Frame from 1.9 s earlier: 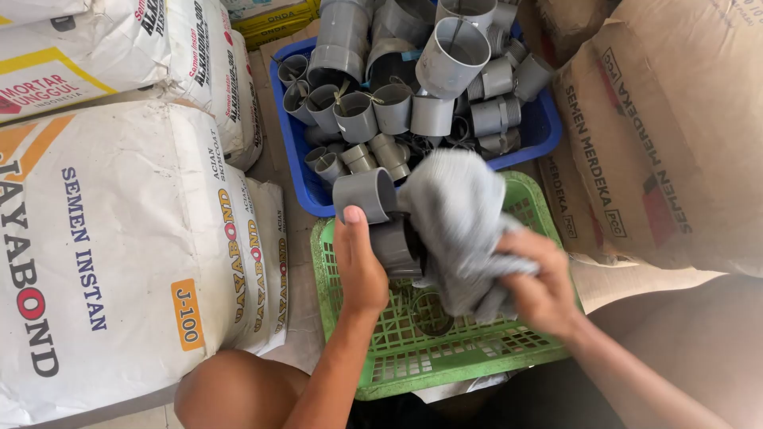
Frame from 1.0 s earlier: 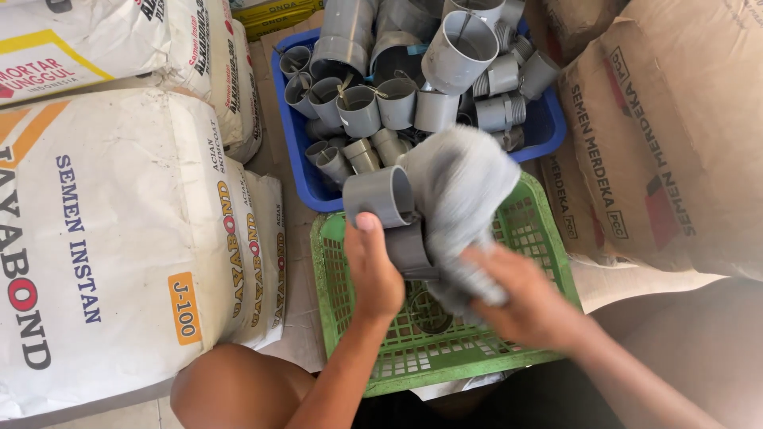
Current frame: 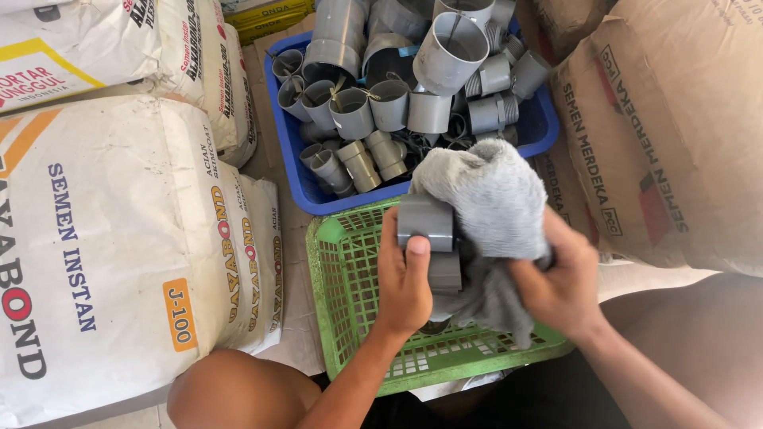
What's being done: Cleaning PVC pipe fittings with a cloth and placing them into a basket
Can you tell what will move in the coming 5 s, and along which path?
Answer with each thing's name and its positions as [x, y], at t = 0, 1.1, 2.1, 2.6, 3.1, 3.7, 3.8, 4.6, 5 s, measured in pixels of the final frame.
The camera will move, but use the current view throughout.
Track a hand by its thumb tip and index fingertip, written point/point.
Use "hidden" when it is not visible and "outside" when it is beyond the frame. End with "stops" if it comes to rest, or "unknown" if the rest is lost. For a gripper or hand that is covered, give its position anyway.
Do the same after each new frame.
gray cloth: [486, 220] [492, 277] [508, 242] [483, 270] [490, 264] [481, 274] [481, 273] [476, 206] [445, 200]
tied bundle of gray PVC fittings: [429, 244] [425, 241] [453, 264] [448, 258] [443, 262] [424, 250] [416, 245] [456, 245] [470, 257]
left hand: [418, 239]/[430, 214] [413, 225]/[430, 203] [440, 263]/[466, 252] [439, 262]/[452, 217] [415, 258]/[447, 225] [375, 232]/[424, 187] [366, 229]/[420, 184] [449, 253]/[454, 214] [418, 221]/[417, 168]
right hand: [515, 248]/[509, 207] [486, 294]/[469, 276] [529, 243]/[521, 246] [482, 263]/[451, 241] [501, 271]/[451, 255] [498, 272]/[464, 264] [498, 274]/[456, 259] [451, 289]/[480, 192] [472, 287]/[482, 217]

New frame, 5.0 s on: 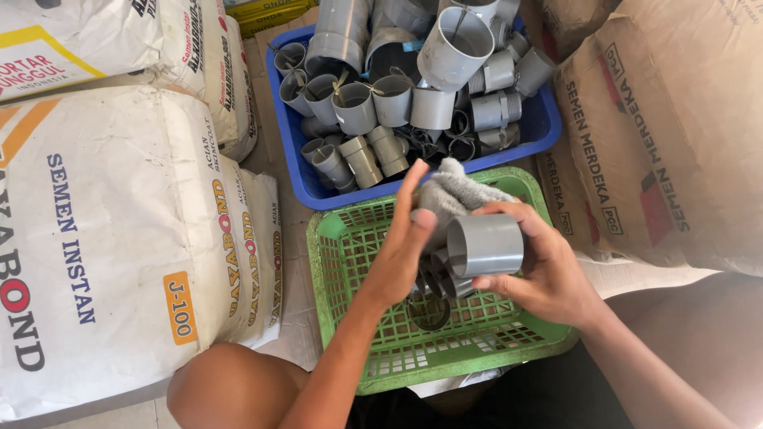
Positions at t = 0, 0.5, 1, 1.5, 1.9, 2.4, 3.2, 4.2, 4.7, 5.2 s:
gray cloth: [451, 197] [417, 187] [486, 237] [471, 256] [449, 227] [433, 239] [458, 222] [454, 230] [455, 324] [522, 330]
tied bundle of gray PVC fittings: [475, 255] [496, 238] [543, 208] [513, 217] [500, 228] [491, 242] [523, 199] [528, 196] [511, 205] [508, 207]
left hand: [425, 218]/[423, 165] [420, 211]/[401, 170] [495, 277]/[493, 231] [496, 297]/[487, 267] [464, 263]/[469, 226] [458, 268]/[466, 255] [488, 285]/[493, 252] [479, 281]/[490, 256] [667, 405]/[628, 349] [627, 363]/[619, 315]
right hand: [476, 285]/[487, 215] [506, 265]/[500, 199] [558, 216]/[542, 188] [514, 223]/[507, 192] [500, 232]/[507, 192] [489, 259]/[496, 203] [522, 197]/[528, 188] [541, 190]/[544, 180] [522, 187]/[527, 177] [523, 190]/[533, 178]

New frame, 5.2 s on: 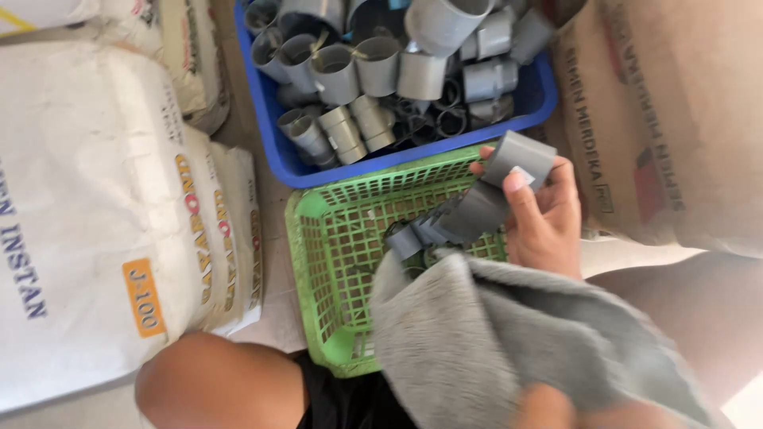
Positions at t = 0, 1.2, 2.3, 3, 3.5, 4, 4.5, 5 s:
gray cloth: [513, 340] [443, 221] [438, 235] [415, 236] [473, 161] [488, 189] [459, 233] [443, 224]
tied bundle of gray PVC fittings: [495, 191] [524, 192] [480, 214] [458, 239] [437, 239] [403, 207] [395, 202] [379, 200]
left hand: [631, 380]/[624, 326] [491, 266]/[490, 248] [482, 262]/[455, 223] [470, 270]/[448, 198] [438, 282]/[435, 198] [405, 228]/[399, 171] [375, 195]/[390, 164] [346, 189]/[370, 166]
right hand: [512, 172]/[522, 159] [545, 180]/[521, 163] [488, 213]/[472, 180] [510, 194]/[454, 167] [498, 178]/[493, 167] [512, 195]/[527, 164] [473, 243]/[464, 224] [446, 256]/[436, 211]

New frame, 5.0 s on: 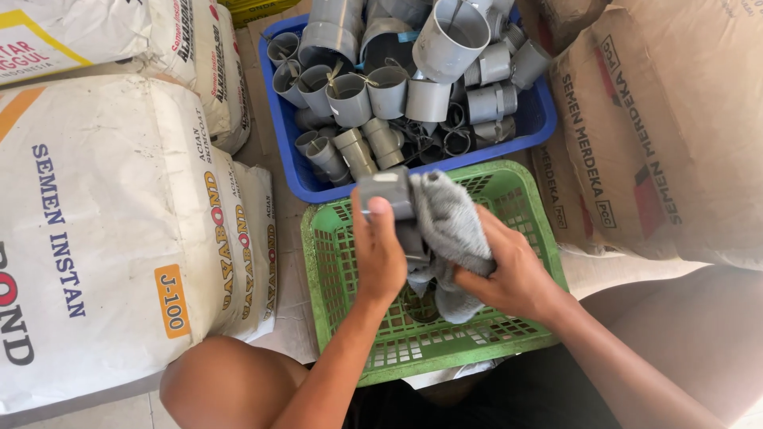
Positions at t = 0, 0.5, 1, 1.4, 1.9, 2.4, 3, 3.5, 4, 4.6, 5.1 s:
gray cloth: [453, 236] [446, 279] [460, 265] [457, 265] [493, 239] [484, 272] [492, 276] [532, 189] [411, 277] [462, 252] [470, 275]
tied bundle of gray PVC fittings: [393, 212] [428, 217] [411, 211] [422, 202] [416, 211] [451, 231] [454, 230] [435, 230] [354, 198] [408, 226] [420, 241]
left hand: [364, 202]/[386, 181] [438, 218]/[420, 194] [401, 200]/[411, 190] [439, 209]/[415, 172] [425, 207]/[418, 183] [467, 243]/[448, 217] [478, 253]/[445, 212] [448, 236]/[436, 206] [321, 183]/[369, 182] [393, 226]/[428, 204] [390, 230]/[449, 217]
right hand: [456, 266]/[446, 223] [453, 298]/[431, 268] [473, 285]/[443, 258] [474, 277]/[455, 258] [515, 263]/[490, 236] [511, 284]/[482, 270] [503, 290]/[482, 279] [570, 191]/[568, 154] [443, 293]/[424, 285] [478, 234]/[450, 236] [469, 238]/[465, 245]

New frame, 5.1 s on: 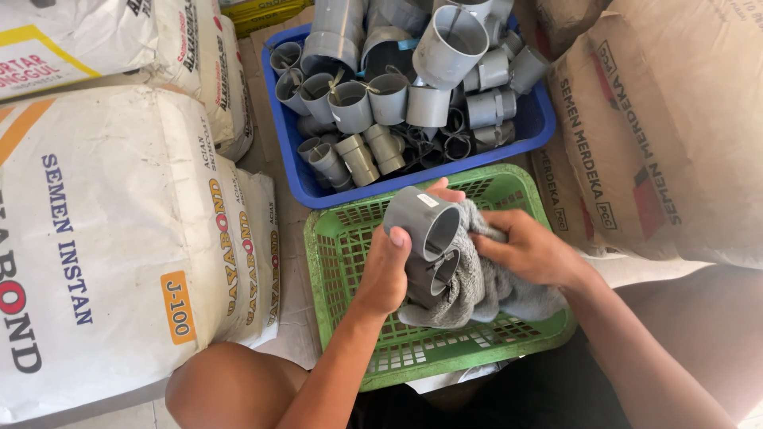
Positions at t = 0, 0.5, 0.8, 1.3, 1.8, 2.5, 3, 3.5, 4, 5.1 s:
gray cloth: [473, 276] [470, 276] [473, 244] [478, 220] [453, 227] [449, 224] [479, 209] [457, 232] [436, 244] [491, 299]
tied bundle of gray PVC fittings: [424, 242] [417, 236] [414, 229] [416, 226] [387, 205] [375, 199] [410, 217] [356, 203] [351, 205] [422, 256]
left hand: [394, 231]/[453, 218] [389, 233]/[445, 206] [394, 220]/[434, 202] [391, 212]/[423, 200] [363, 198]/[403, 184] [360, 195]/[391, 184] [394, 207]/[403, 176] [309, 187]/[343, 169] [298, 192]/[339, 169] [353, 188]/[410, 201]
right hand: [471, 240]/[468, 246] [461, 261]/[462, 270] [478, 220]/[472, 186] [484, 216]/[487, 173] [465, 278]/[445, 245] [456, 276]/[437, 261] [488, 253]/[480, 209] [487, 258]/[457, 245] [438, 273]/[421, 268] [452, 305]/[445, 284]

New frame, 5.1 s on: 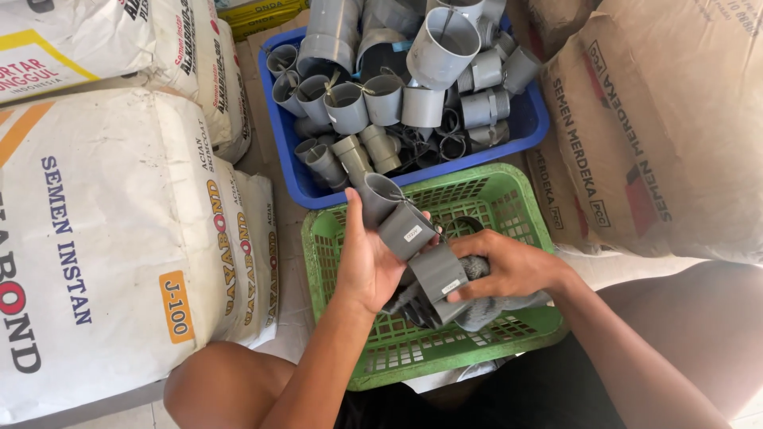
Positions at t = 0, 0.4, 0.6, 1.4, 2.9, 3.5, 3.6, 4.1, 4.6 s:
gray cloth: [486, 298] [521, 306] [519, 302] [549, 288] [389, 267] [393, 249] [389, 267] [365, 265] [384, 257]
tied bundle of gray PVC fittings: [417, 256] [456, 262] [454, 257] [411, 250] [411, 226] [421, 310] [392, 227] [429, 314] hidden
left hand: [349, 191]/[406, 202] [408, 240]/[426, 234] [459, 317]/[430, 264] [383, 244]/[409, 232] [420, 244]/[418, 237] [398, 238]/[405, 244] [396, 237]/[405, 244] [403, 223]/[410, 237] [390, 227]/[382, 217]
right hand: [448, 304]/[441, 284] [469, 238]/[463, 240] [463, 226]/[457, 250] [539, 289]/[506, 258] [413, 298]/[410, 293] [417, 293]/[413, 283] [420, 314]/[412, 303] [415, 322]/[390, 299] [411, 293]/[429, 235]

